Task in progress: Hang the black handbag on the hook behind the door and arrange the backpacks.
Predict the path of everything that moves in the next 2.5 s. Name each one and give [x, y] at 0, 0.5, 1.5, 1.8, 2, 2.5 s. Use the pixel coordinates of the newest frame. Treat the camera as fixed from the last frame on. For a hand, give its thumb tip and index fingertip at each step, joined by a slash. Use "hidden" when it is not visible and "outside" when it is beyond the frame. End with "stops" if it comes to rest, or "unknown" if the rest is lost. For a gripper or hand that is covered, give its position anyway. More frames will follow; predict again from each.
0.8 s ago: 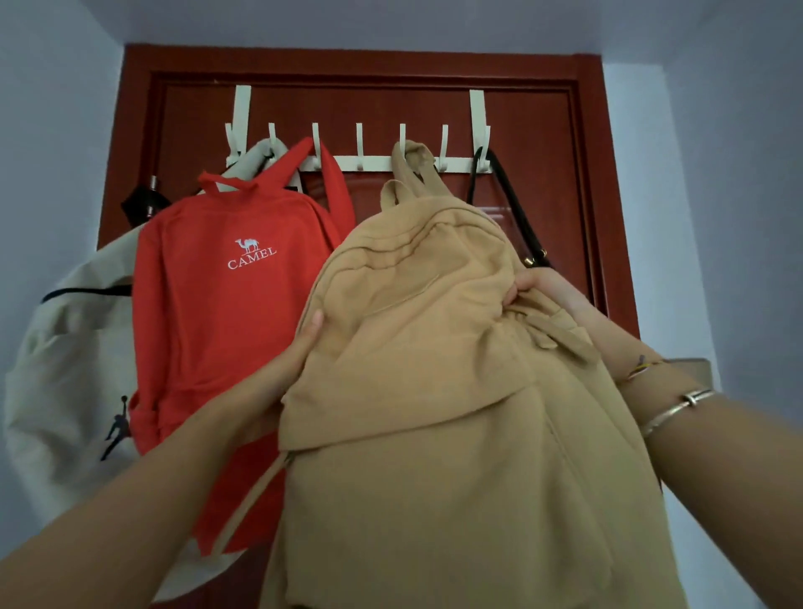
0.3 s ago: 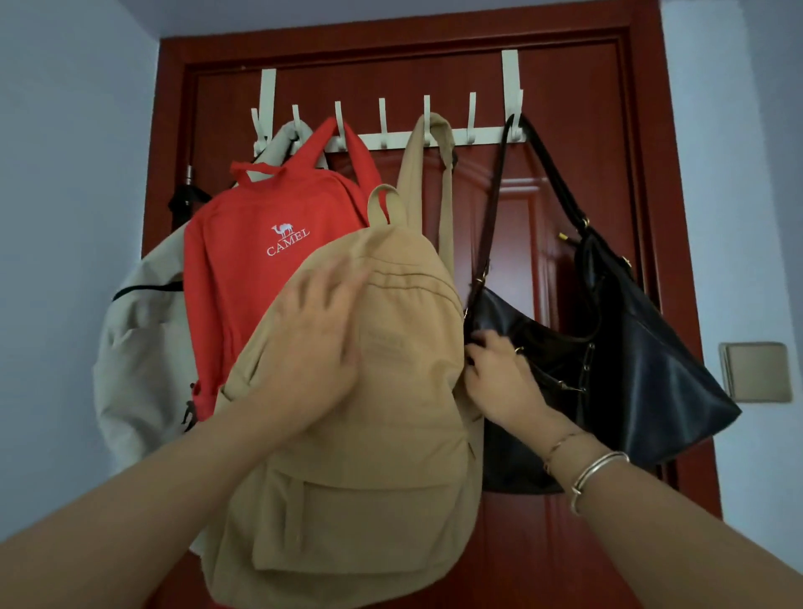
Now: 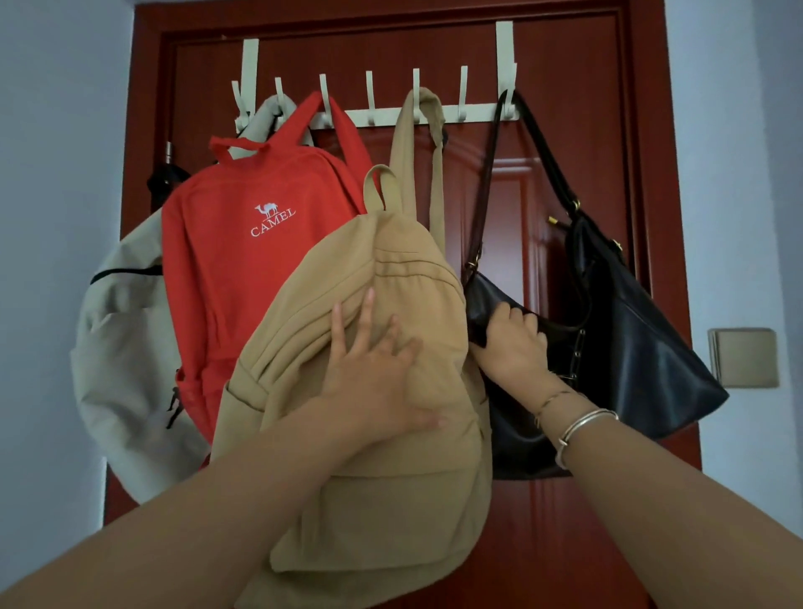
tan canvas backpack: [364, 408] [355, 402] [399, 350] stops
black leather handbag: [590, 358] [594, 385] [536, 332] [536, 332] [536, 332] hidden
red Camel backpack: [238, 283] [238, 283] [273, 334] [288, 305] [294, 305] [274, 314]
left hand: [448, 416]/[421, 331] [410, 363]/[420, 334] [226, 279]/[156, 246] [216, 249]/[190, 196] [231, 223]/[224, 177] [144, 249]/[114, 221]
right hand: [467, 342]/[497, 316] [540, 326]/[552, 315] [336, 243]/[348, 210] [354, 216]/[362, 182] [385, 244]/[378, 214] [298, 245]/[304, 186]

